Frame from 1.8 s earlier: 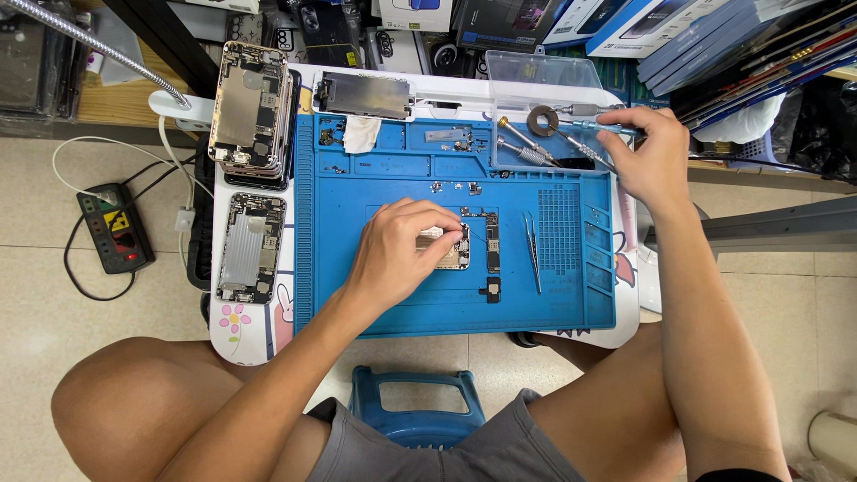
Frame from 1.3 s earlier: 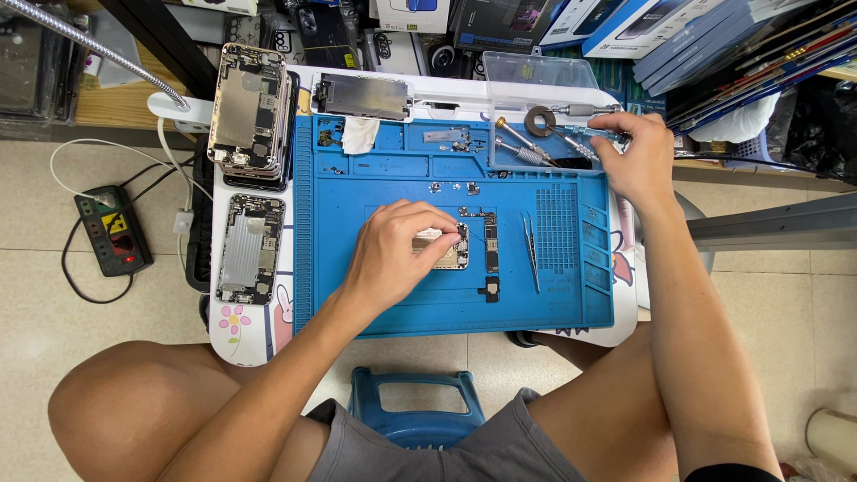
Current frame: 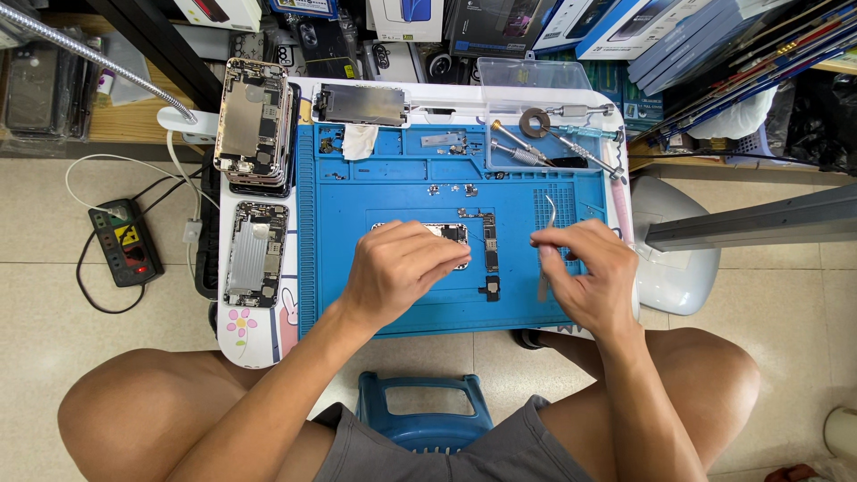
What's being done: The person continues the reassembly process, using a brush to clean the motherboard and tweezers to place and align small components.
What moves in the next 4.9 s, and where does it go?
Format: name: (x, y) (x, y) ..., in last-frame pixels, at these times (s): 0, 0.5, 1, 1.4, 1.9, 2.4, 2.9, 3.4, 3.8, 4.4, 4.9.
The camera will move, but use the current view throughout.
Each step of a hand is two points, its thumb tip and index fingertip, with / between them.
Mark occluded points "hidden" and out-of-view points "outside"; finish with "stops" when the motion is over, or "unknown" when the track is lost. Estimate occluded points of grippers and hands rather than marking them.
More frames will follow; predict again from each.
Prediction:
curved metal tweezers: (546, 248) (554, 266) (542, 268) (537, 276) (531, 276) (528, 275) (528, 273) (535, 267) (500, 310) (486, 311) (485, 310)
left hand: (461, 250)/(468, 257) (460, 247)/(467, 251) (460, 242)/(468, 247) (459, 240)/(466, 242) (459, 241)/(465, 245) (464, 242)/(470, 243) (463, 247)/(468, 243) (467, 259)/(474, 238) (433, 273)/(440, 247) stops
right hand: (542, 240)/(528, 236) (522, 255)/(519, 244) (499, 252)/(501, 252) (498, 256)/(496, 260) (495, 257)/(490, 261) (492, 255)/(488, 263) (493, 254)/(490, 262) (504, 261)/(504, 260) (476, 309)/(470, 303) (472, 309)/(462, 304) (473, 308)/(463, 304)

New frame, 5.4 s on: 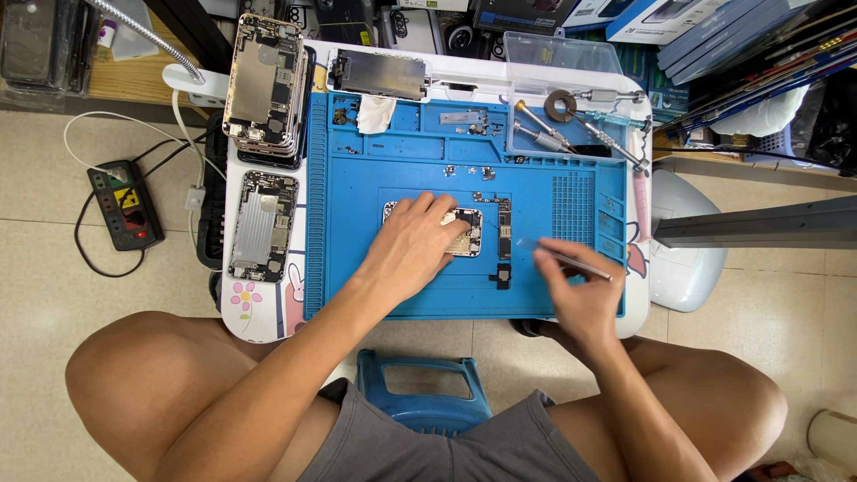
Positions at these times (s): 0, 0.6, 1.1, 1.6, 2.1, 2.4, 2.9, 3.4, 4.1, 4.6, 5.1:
curved metal tweezers: (569, 261) (566, 214) (565, 218) (560, 209) stops
blue precision screwdriver: (613, 119) (613, 119) (613, 119) (625, 119) (619, 120) (630, 114) (525, 224) (504, 237) stops
right hand: (532, 254)/(537, 243) (565, 226)/(556, 210) (547, 221)/(550, 217) (646, 119)/(646, 109) (629, 131)/(626, 121) (634, 122)/(637, 107) (527, 221)/(529, 219) (497, 237)/(498, 235) stops

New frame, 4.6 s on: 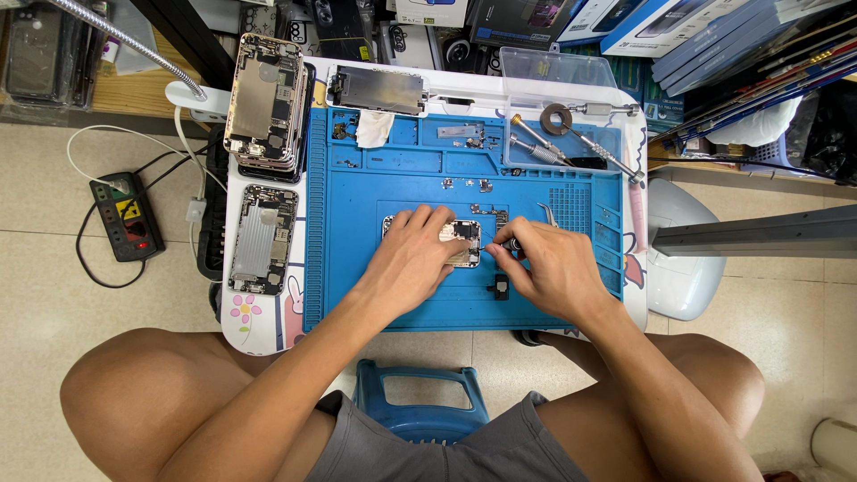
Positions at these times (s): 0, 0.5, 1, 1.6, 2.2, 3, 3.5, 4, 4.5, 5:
blue precision screwdriver: (503, 246) (502, 246) (484, 239) (468, 242) (495, 244) (483, 241) (481, 234) stops
right hand: (494, 246)/(499, 244) (494, 247)/(497, 244) (486, 236)/(485, 232) (471, 247)/(463, 231) (495, 243)/(491, 230) (486, 239)/(480, 229) (487, 227)/(486, 223) stops

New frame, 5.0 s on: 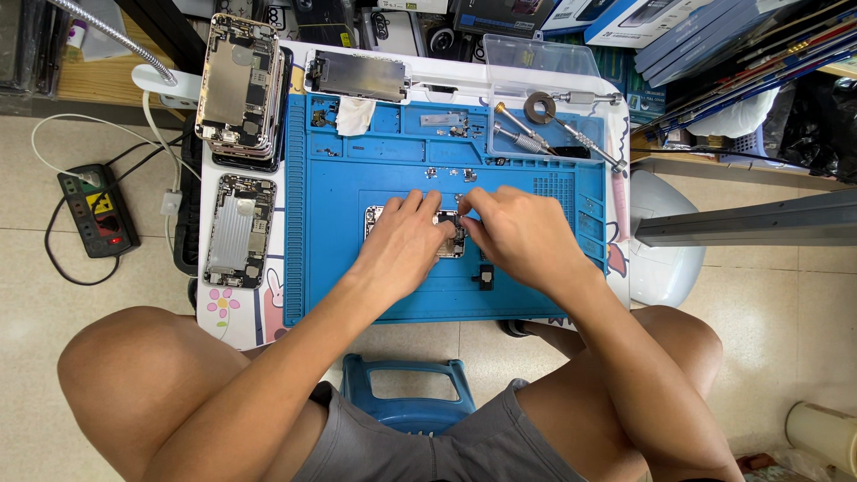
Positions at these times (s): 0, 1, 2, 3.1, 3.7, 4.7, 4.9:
blue precision screwdriver: (469, 217) (465, 225) (466, 227) (558, 174) (600, 117) (591, 121) (591, 121)
silver precision screwdriver: (581, 98) (581, 98) (581, 98) (581, 98) (581, 98) (588, 91) (615, 91)
right hand: (475, 220)/(470, 211) (469, 226)/(465, 220) (473, 230)/(467, 222) (542, 174)/(541, 167) (598, 122)/(593, 109) (617, 99)/(618, 83) (653, 84)/(648, 76)

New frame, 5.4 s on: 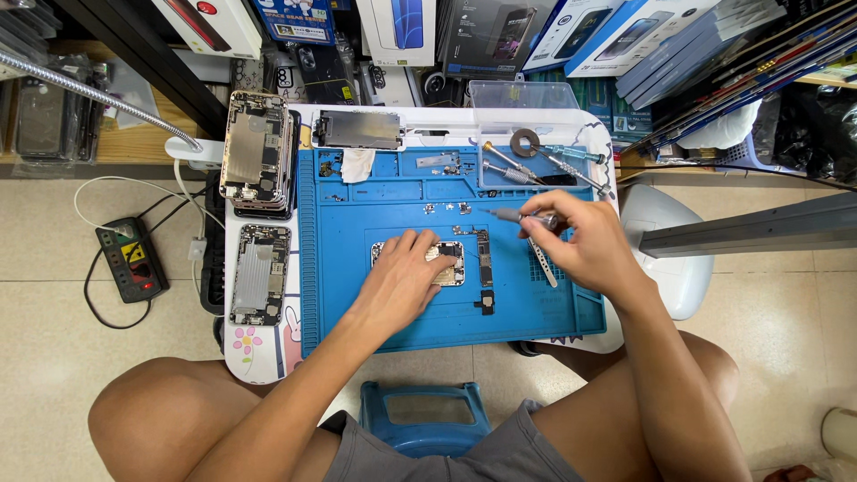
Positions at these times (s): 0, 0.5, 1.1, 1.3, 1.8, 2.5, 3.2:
silver precision screwdriver: (520, 217) (495, 256) (474, 263) (471, 263) (473, 260) (460, 259) (462, 263)
right hand: (530, 222)/(522, 214) (489, 250)/(496, 256) (471, 258)/(481, 257) (469, 256)/(480, 258) (469, 256)/(479, 257) (471, 246)/(471, 247) (475, 255)/(467, 244)

